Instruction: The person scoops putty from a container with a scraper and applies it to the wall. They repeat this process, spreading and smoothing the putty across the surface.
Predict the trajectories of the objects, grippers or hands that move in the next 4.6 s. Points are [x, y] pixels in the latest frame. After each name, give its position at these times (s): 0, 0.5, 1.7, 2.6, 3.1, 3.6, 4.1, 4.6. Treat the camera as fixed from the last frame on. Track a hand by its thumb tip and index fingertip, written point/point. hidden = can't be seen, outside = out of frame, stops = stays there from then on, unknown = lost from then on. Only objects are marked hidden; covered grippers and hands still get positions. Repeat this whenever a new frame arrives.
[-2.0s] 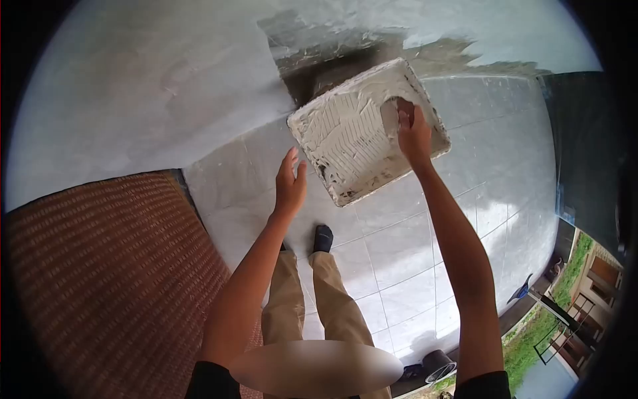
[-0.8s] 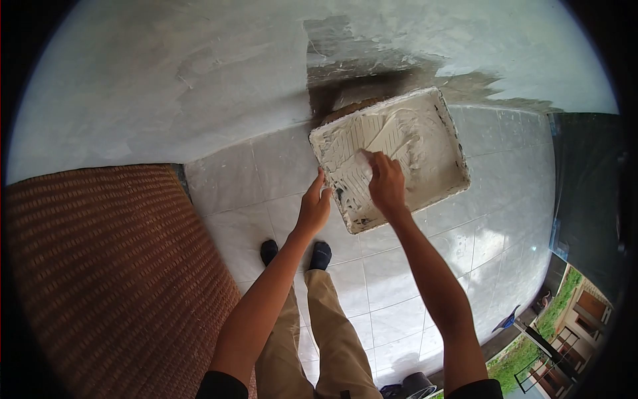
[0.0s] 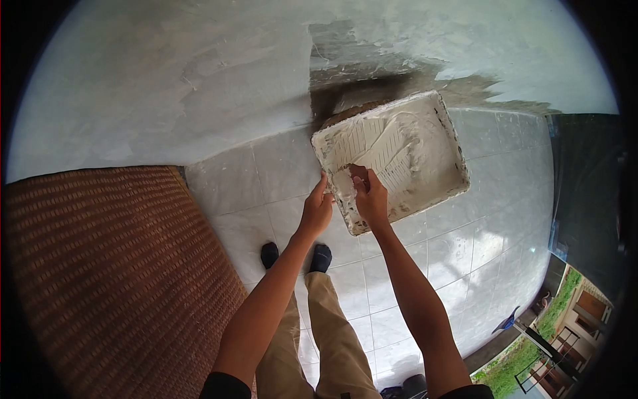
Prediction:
reddish putty scraper: [351, 181] [356, 181] [349, 174] [512, 130] hidden hidden hidden hidden
left hand: [328, 194]/[323, 173] [327, 191]/[323, 172] [326, 194]/[322, 173] [364, 17]/outside unknown
right hand: [357, 178]/[361, 175] [362, 178]/[363, 175] [356, 172]/[357, 167] [535, 138]/[515, 94] unknown

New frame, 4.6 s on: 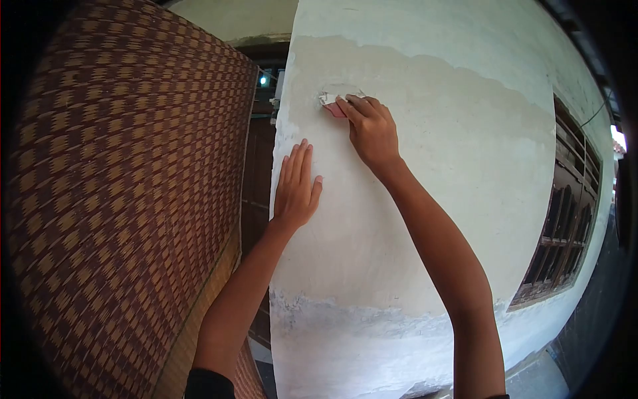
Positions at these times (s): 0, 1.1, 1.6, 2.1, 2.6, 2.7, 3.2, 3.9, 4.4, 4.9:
reddish putty scraper: [341, 104] [336, 126] [341, 153] [346, 87] [400, 94] [363, 94] [371, 95] [356, 109] [357, 89] [356, 101]
right hand: [353, 114]/[341, 101] [347, 140]/[339, 127] [356, 171]/[344, 154] [349, 83]/[363, 87] [406, 92]/[410, 95] [366, 90]/[375, 88] [375, 91]/[384, 89] [363, 106]/[376, 105] [361, 87]/[375, 83] [361, 95]/[376, 93]

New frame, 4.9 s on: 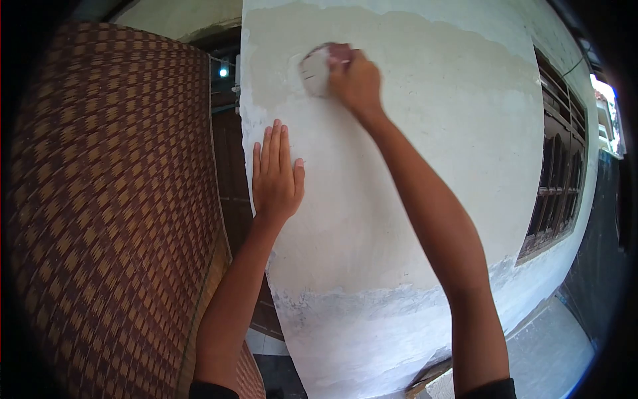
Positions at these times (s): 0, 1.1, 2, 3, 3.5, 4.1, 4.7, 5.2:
reddish putty scraper: [325, 68] [318, 72] [364, 45] [400, 49] [409, 58] [390, 54] [368, 63] [374, 52]
right hand: [330, 61]/[347, 56] [322, 66]/[335, 63] [368, 34]/[379, 37] [408, 43]/[412, 48] [416, 56]/[421, 57] [396, 49]/[403, 53] [369, 58]/[376, 58] [381, 46]/[385, 45]

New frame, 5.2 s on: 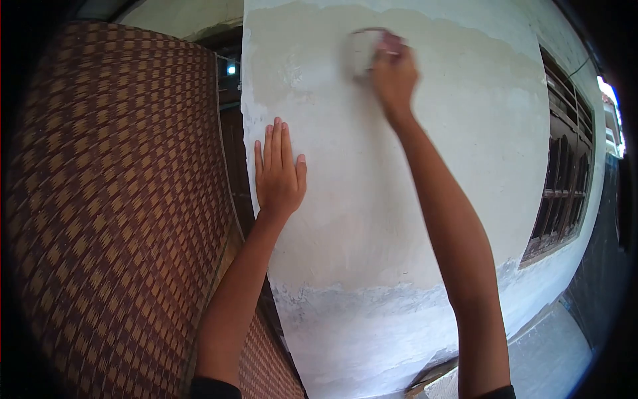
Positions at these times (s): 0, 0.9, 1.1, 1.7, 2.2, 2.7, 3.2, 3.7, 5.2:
reddish putty scraper: [375, 52] [396, 61] [370, 59] [310, 62] [331, 59] [334, 72] [319, 62] [396, 47] [523, 291]
right hand: [381, 46]/[386, 45] [401, 56]/[410, 59] [380, 53]/[387, 53] [319, 51]/[328, 46] [339, 50]/[349, 45] [343, 63]/[351, 57] [324, 51]/[336, 41] [408, 40]/[410, 42] [530, 286]/[526, 285]

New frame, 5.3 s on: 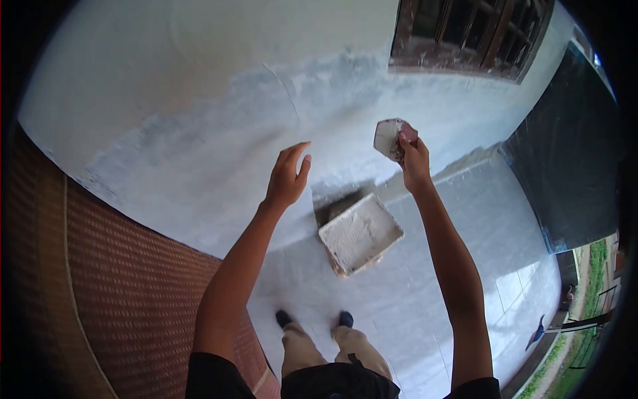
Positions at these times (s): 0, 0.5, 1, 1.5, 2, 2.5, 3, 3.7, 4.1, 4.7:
reddish putty scraper: [395, 139] [383, 223] [371, 221] [363, 219] [347, 245] [338, 259] [345, 255] [350, 234] [327, 174] [136, 26]
left hand: [308, 158]/[307, 143] [324, 245]/[322, 238] [333, 258]/[327, 251] [334, 261]/[329, 254] [334, 264]/[330, 255] [334, 263]/[332, 256] [333, 263]/[331, 255] [320, 250]/[317, 242] [268, 188]/[264, 174] [61, 123]/[55, 106]
right hand: [402, 134]/[399, 131] [386, 220]/[389, 220] [372, 220]/[374, 219] [364, 223]/[364, 221] [347, 250]/[346, 247] [342, 259]/[340, 255] [346, 252]/[348, 252] [354, 230]/[350, 227] [334, 175]/[326, 168] [144, 13]/[145, 9]

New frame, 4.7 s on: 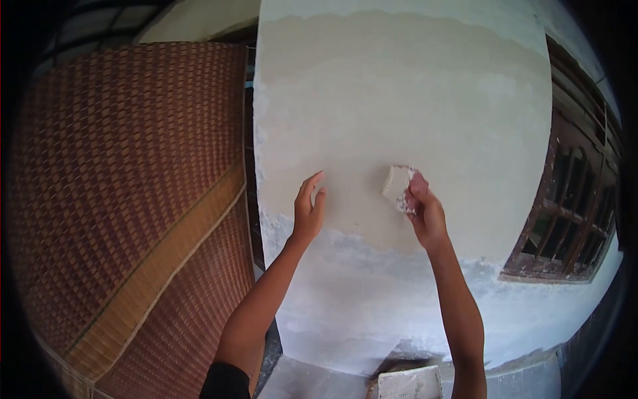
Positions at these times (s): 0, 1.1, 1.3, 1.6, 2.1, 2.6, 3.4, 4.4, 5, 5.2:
reddish putty scraper: [404, 189] [315, 77] [315, 79] [312, 103] [325, 58] [317, 61] [380, 56] [381, 49] [394, 53] [330, 62]
left hand: [322, 190]/[322, 172] [300, 126]/[292, 104] [298, 126]/[291, 104] [296, 127]/[288, 104] [291, 127]/[284, 105] [291, 127]/[284, 105] [290, 127]/[282, 106] [292, 127]/[286, 105] [295, 126]/[291, 104] [295, 127]/[291, 104]
right hand: [415, 189]/[409, 179] [326, 83]/[318, 75] [322, 87]/[322, 83] [319, 108]/[320, 107] [326, 53]/[339, 55] [318, 58]/[331, 57] [382, 52]/[392, 57] [382, 44]/[393, 50] [397, 49]/[405, 54] [330, 61]/[343, 58]

